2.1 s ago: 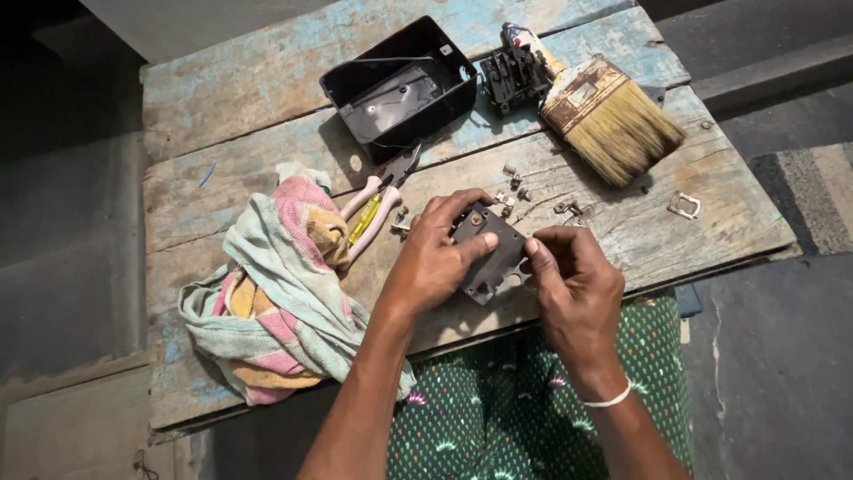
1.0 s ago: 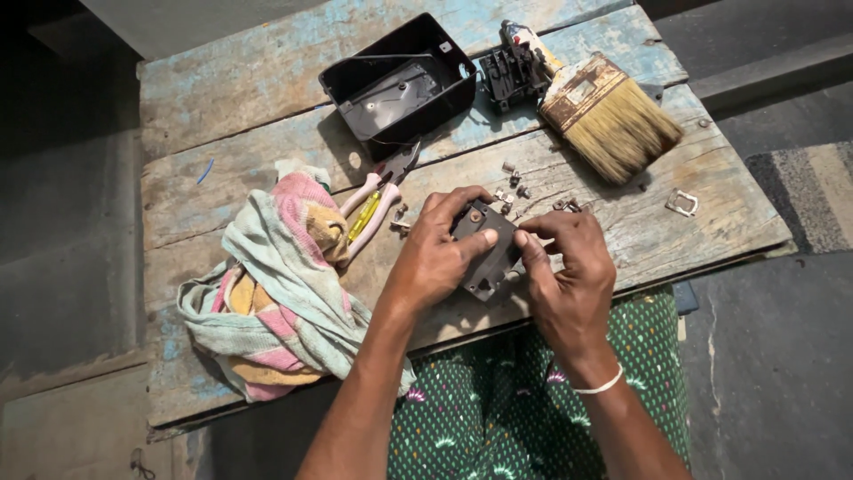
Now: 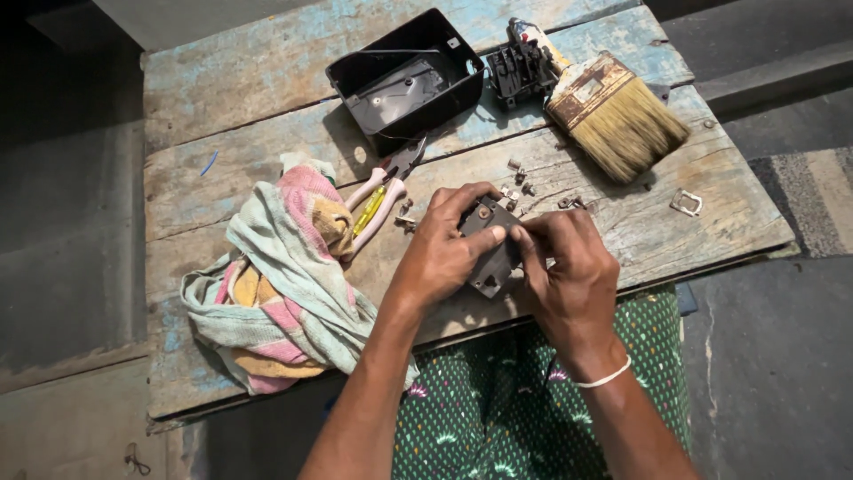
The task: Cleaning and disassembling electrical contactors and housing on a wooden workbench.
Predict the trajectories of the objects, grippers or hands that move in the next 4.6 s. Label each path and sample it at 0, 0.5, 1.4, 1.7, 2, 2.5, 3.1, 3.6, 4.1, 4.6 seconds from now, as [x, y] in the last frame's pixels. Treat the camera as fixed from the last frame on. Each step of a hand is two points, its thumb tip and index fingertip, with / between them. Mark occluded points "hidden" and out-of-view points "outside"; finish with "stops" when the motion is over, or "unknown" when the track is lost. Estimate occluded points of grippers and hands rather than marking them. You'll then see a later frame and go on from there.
right hand: [519, 229]/[530, 225] [513, 225]/[526, 228] [516, 226]/[531, 228] [541, 218]/[549, 224] [525, 220]/[533, 225] [519, 226]/[525, 233] [527, 234]/[535, 235] [478, 283]/[487, 274] stops

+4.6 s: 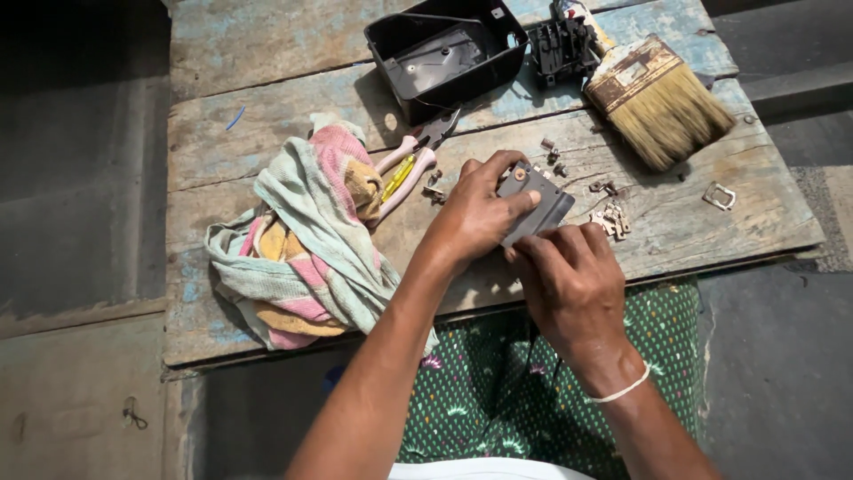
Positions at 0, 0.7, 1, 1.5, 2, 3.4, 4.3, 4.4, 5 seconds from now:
right hand: [513, 253]/[524, 244] [517, 257]/[521, 243] [521, 256]/[521, 241] [522, 259]/[522, 243] [516, 258]/[532, 250] [516, 247]/[537, 247] [518, 247]/[541, 247] [520, 250]/[533, 244] [519, 251]/[532, 243]

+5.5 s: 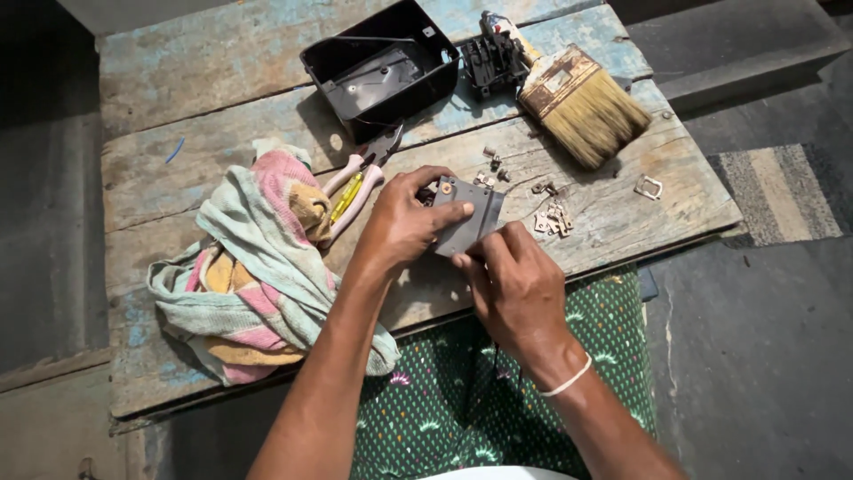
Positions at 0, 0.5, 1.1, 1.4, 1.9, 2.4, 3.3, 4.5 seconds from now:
black contactor block: [465, 217] [467, 215] [462, 223] [450, 231] [439, 239] [442, 249] [466, 247] [459, 235]
left hand: [469, 209]/[455, 181] [469, 207]/[449, 172] [466, 213]/[450, 181] [456, 224]/[445, 190] [443, 238]/[432, 192] [452, 266]/[441, 208] [475, 268]/[455, 201] [465, 252]/[456, 198]
right hand: [460, 257]/[483, 256] [462, 261]/[477, 257] [569, 195]/[569, 181] [541, 194]/[546, 180] [575, 176]/[575, 176] [560, 211]/[560, 195] [545, 207]/[552, 199] [476, 211]/[474, 197]

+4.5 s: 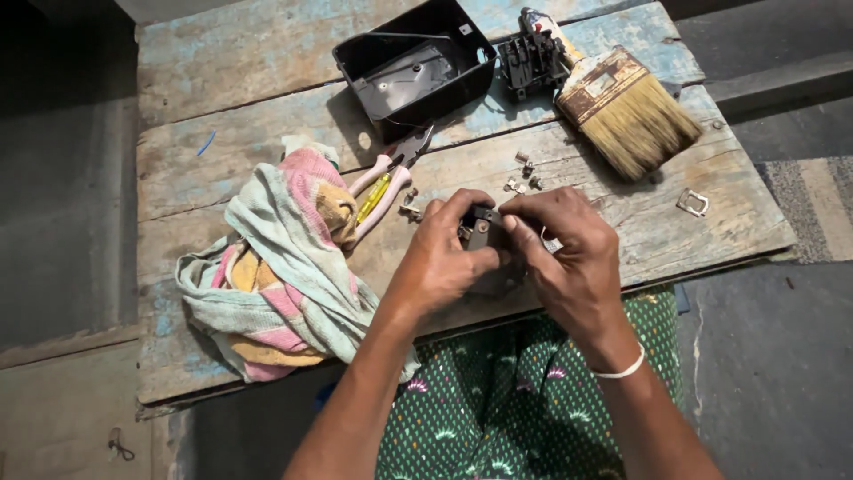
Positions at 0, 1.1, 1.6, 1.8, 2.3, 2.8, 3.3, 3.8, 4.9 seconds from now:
black contactor block: [490, 243] [491, 245] [513, 225] [521, 221] [522, 214] [525, 204] [512, 201] stops
left hand: [495, 260]/[488, 203] [505, 258]/[496, 205] [528, 237]/[509, 185] [537, 230]/[509, 186] [539, 232]/[497, 174] [522, 225]/[493, 168] [509, 251]/[471, 167] [502, 257]/[485, 175] [506, 252]/[489, 176]
right hand: [511, 220]/[509, 205] [502, 224]/[503, 209] [527, 220]/[532, 215] [532, 225]/[539, 224] [536, 230]/[545, 227] [534, 227]/[544, 223] [515, 235]/[524, 231] [521, 234]/[525, 235] [523, 235]/[526, 228]

